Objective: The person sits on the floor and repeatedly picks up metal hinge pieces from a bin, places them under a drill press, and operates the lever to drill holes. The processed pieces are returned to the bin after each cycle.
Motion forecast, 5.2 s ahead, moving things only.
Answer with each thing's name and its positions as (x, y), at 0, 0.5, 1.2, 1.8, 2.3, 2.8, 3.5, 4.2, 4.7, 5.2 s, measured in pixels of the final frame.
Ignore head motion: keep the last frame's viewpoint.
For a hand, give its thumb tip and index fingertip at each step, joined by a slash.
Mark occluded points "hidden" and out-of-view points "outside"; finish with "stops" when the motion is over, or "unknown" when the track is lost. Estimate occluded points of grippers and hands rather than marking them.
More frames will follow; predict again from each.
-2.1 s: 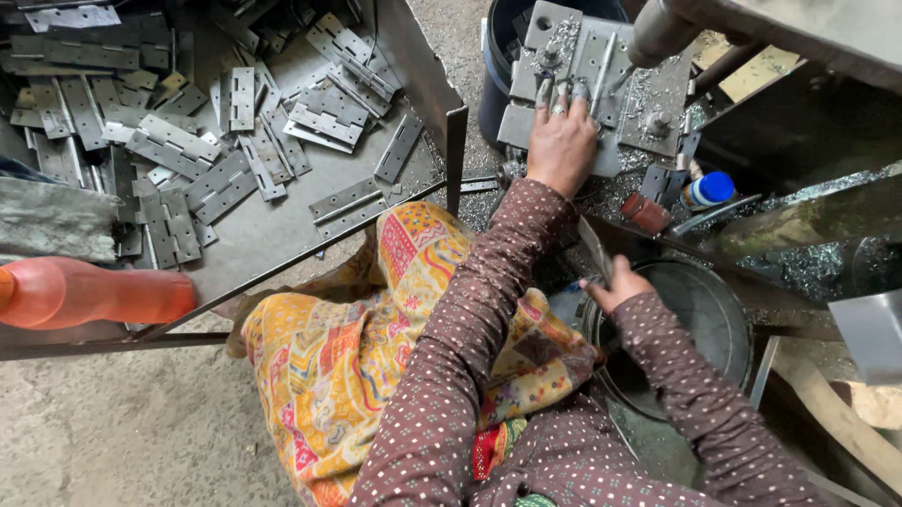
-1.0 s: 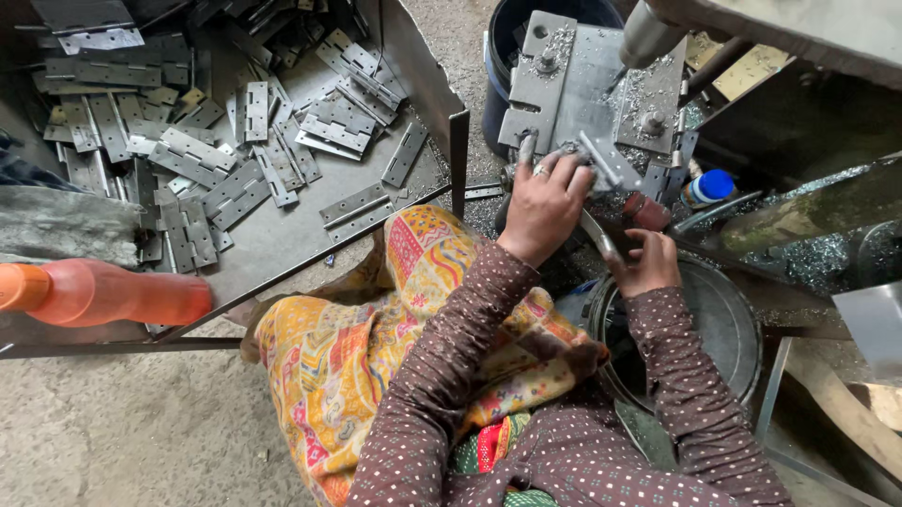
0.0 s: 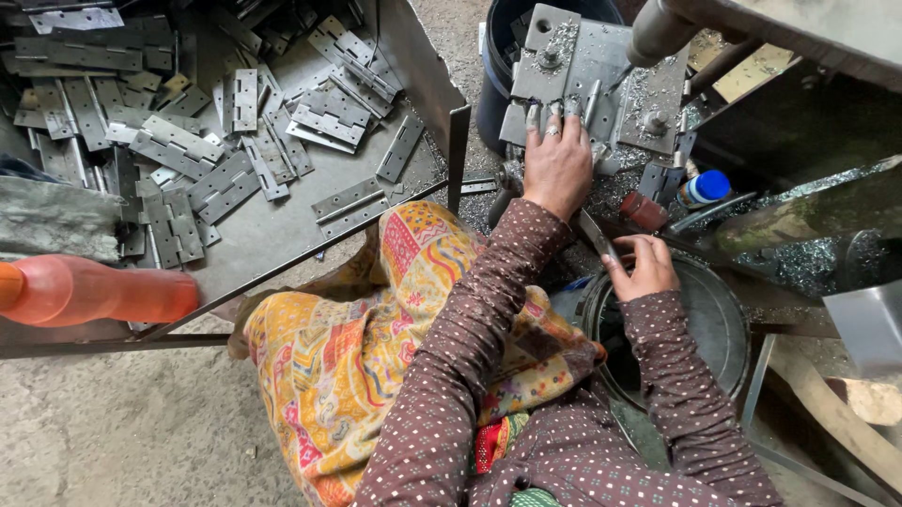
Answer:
steel butt hinge: (589, 115) (592, 111) (591, 95) (599, 75) (601, 50) stops
steel butt hinge: (285, 144) (285, 144) (285, 144) (285, 144) (285, 144) (285, 144) (282, 132) (300, 147) (464, 110) (469, 110)
steel butt hinge: (264, 166) (264, 166) (264, 166) (264, 166) (264, 166) (264, 166) (268, 138) (338, 151) (268, 190) (268, 190)
metal drill press lever: (602, 244) (584, 254) (593, 254) (593, 253) (588, 258) (631, 216) (676, 235) (627, 230) (606, 230) (602, 230)
left hand: (579, 146)/(573, 129) (577, 155)/(574, 139) (579, 141)/(574, 132) (584, 134)/(578, 128) (588, 125)/(582, 116) (364, 183)/(338, 167) (285, 161)/(256, 147) (296, 178)/(277, 163) (429, 133)/(414, 113) (430, 133)/(415, 115)
right hand: (607, 258)/(622, 242) (569, 280)/(598, 260) (574, 278)/(606, 259) (575, 281)/(605, 267) (568, 273)/(597, 252) (645, 235)/(655, 221) (692, 236)/(702, 233) (641, 238)/(649, 230) (618, 240)/(624, 231) (613, 241)/(619, 234)

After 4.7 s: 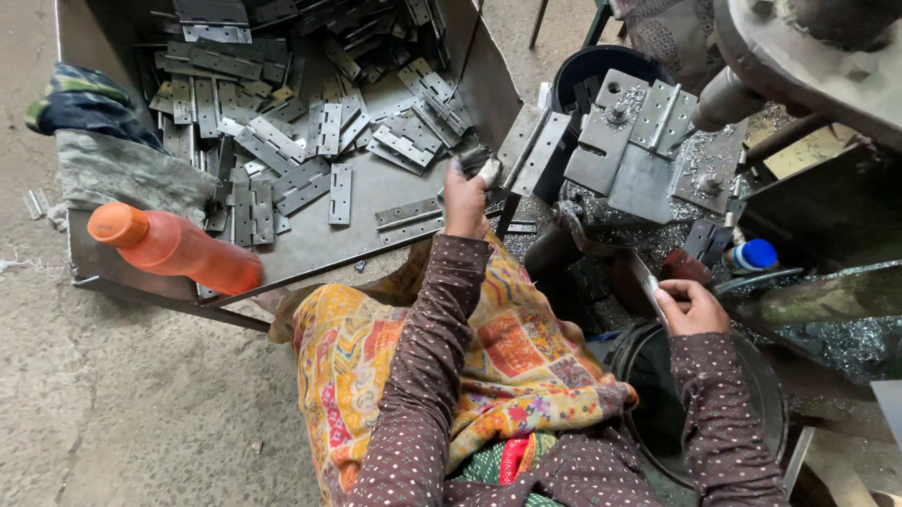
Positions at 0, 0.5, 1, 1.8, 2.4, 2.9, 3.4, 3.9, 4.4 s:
steel butt hinge: (531, 149) (535, 149) (525, 137) (641, 190) (651, 169) (650, 165) (650, 165) (651, 147) (659, 138)
metal drill press lever: (647, 282) (643, 280) (640, 278) (635, 280) (647, 288) (629, 311) (620, 310) (634, 305) (638, 298)
left hand: (493, 166)/(482, 147) (493, 166)/(482, 149) (480, 171)/(469, 159) (596, 230)/(578, 205) (631, 212)/(629, 196) (636, 213)/(632, 193) (629, 211)/(628, 194) (634, 188)/(630, 177) (638, 181)/(634, 169)
right hand: (658, 293)/(665, 285) (653, 293)/(659, 287) (651, 294)/(659, 287) (648, 298)/(656, 291) (629, 313)/(663, 310) (613, 333)/(644, 328) (607, 328)/(637, 318) (612, 325)/(646, 319) (617, 327)/(652, 327)

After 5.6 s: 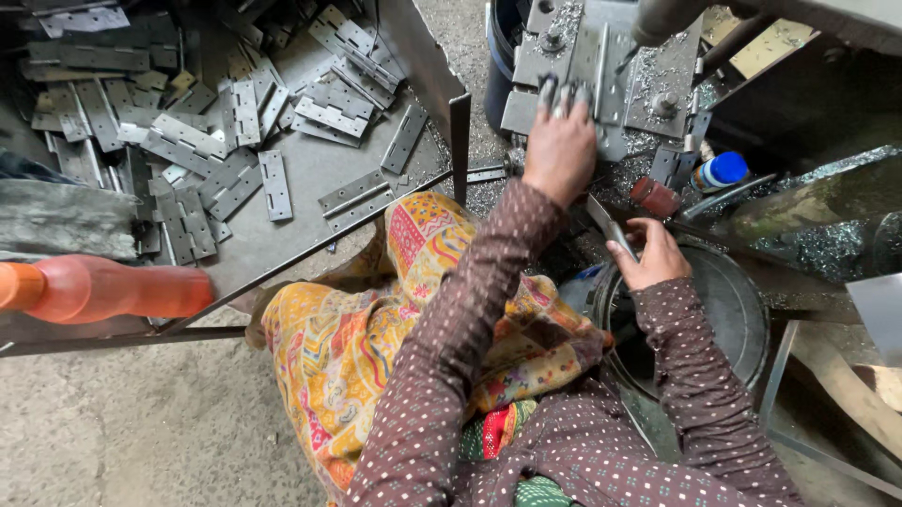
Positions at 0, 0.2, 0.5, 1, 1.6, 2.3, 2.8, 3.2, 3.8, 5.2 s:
steel butt hinge: (602, 77) (593, 140) (602, 123) (569, 107) (596, 99) (597, 74) (607, 55) (608, 56) (608, 25) (608, 25)
metal drill press lever: (609, 228) (607, 223) (607, 229) (604, 222) (609, 234) (601, 247) (611, 233) (607, 242) (606, 241) (655, 216)
left hand: (585, 139)/(580, 128) (583, 184)/(584, 158) (604, 141)/(609, 129) (572, 144)/(556, 116) (587, 134)/(581, 115) (589, 116)/(581, 98) (595, 105)/(590, 96) (590, 112)/(585, 98) (594, 115)/(587, 106) (300, 191)/(279, 180)
right hand: (610, 248)/(635, 229) (620, 236)/(646, 213) (619, 234)/(647, 211) (618, 240)/(641, 217) (599, 255)/(629, 229) (586, 267)/(617, 243) (598, 269)/(632, 255) (591, 273)/(626, 259) (587, 269)/(615, 252) (649, 242)/(670, 226)

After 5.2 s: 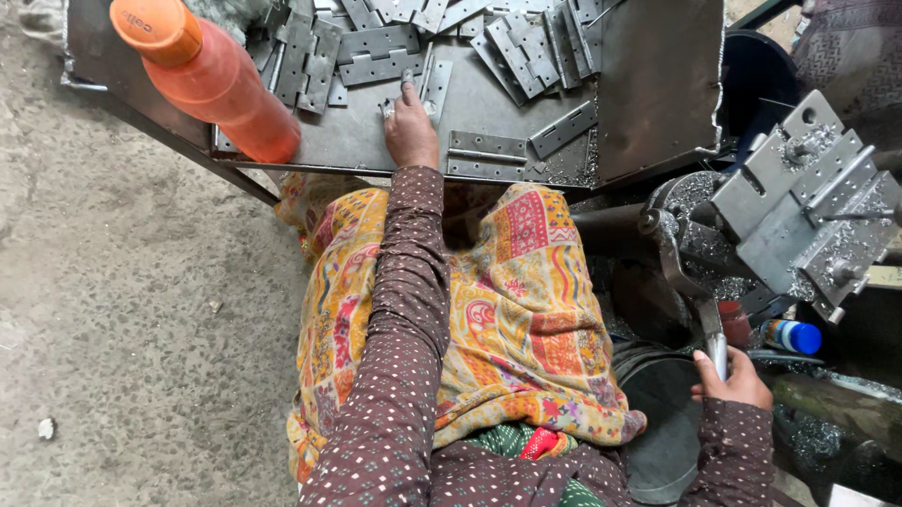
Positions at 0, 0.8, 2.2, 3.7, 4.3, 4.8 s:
steel butt hinge: (427, 87) (801, 202) (796, 200) (825, 173) (845, 293) (765, 192)
metal drill press lever: (713, 335) (663, 311) (650, 321) (639, 319) (667, 314) (670, 316)
left hand: (415, 102)/(403, 77) (710, 205)/(714, 171) (728, 224)/(729, 208) (743, 205)/(738, 199) (762, 282)/(765, 275) (720, 215)/(722, 185)
right hand: (697, 353)/(716, 350) (643, 328)/(673, 321) (621, 333)/(648, 336) (612, 336)/(647, 335) (669, 330)/(705, 325) (669, 335)/(698, 329)

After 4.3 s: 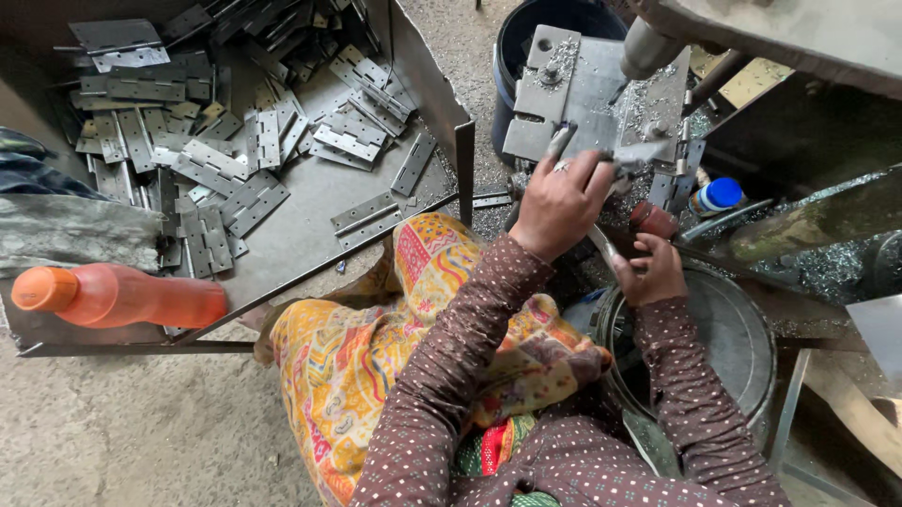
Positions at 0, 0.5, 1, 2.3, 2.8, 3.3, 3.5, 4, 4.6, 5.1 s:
steel butt hinge: (630, 155) (561, 114) (592, 127) (601, 91) (604, 75) (602, 65) stops
steel butt hinge: (366, 221) (366, 221) (366, 221) (366, 221) (366, 221) (366, 221) (366, 221) (378, 216) (348, 210) (344, 211)
metal drill press lever: (605, 246) (604, 247) (607, 250) (610, 251) (613, 252) (606, 262) (625, 242) (648, 250) (661, 251) (661, 252)
left hand: (606, 180)/(603, 174) (566, 147)/(551, 125) (587, 170)/(580, 153) (595, 141)/(587, 126) (587, 126)/(586, 115) (595, 149)/(585, 139) (485, 191)/(473, 174) (398, 218)/(380, 199) (350, 199)/(344, 185) (353, 181)/(336, 178)
right hand: (614, 258)/(642, 235) (614, 263)/(635, 242) (615, 266)/(636, 245) (594, 283)/(627, 274) (596, 283)/(631, 272) (585, 284)/(616, 266) (634, 264)/(656, 249) (678, 253)/(688, 246) stops

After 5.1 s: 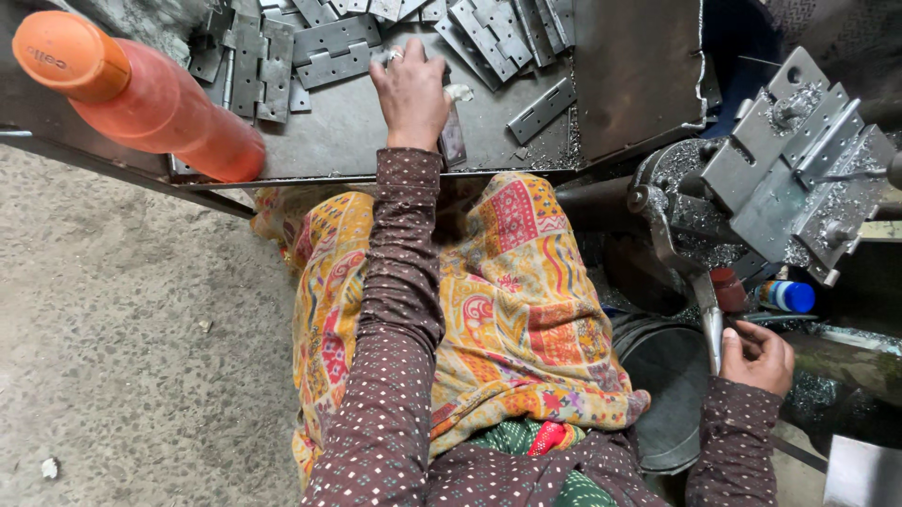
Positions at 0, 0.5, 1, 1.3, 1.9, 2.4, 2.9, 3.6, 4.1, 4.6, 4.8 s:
steel butt hinge: (445, 124) (441, 136) (713, 219) (759, 220) (774, 194) (783, 193) (782, 189) (782, 164) (806, 149) (813, 133) (812, 133)
metal drill press lever: (709, 317) (687, 306) (668, 289) (663, 294) (666, 291) (629, 291) (625, 290) (624, 292) (628, 294) (635, 295) (624, 294)
left hand: (454, 87)/(437, 72) (430, 102)/(419, 88) (648, 171)/(650, 154) (675, 229)/(670, 188) (702, 216)/(702, 200) (710, 214)/(708, 200) (711, 208)/(710, 192) (714, 190)/(712, 176) (728, 181)/(728, 166) (733, 164)/(731, 152) (735, 160)/(734, 148)
right hand: (729, 333)/(741, 330) (700, 318)/(713, 313) (677, 308)/(688, 303) (672, 307)/(684, 302) (671, 311)/(684, 306) (607, 308)/(635, 306) (605, 304)/(637, 298) (602, 305)/(635, 300) (607, 306)/(641, 299) (616, 309)/(646, 306) (603, 306)/(630, 303)

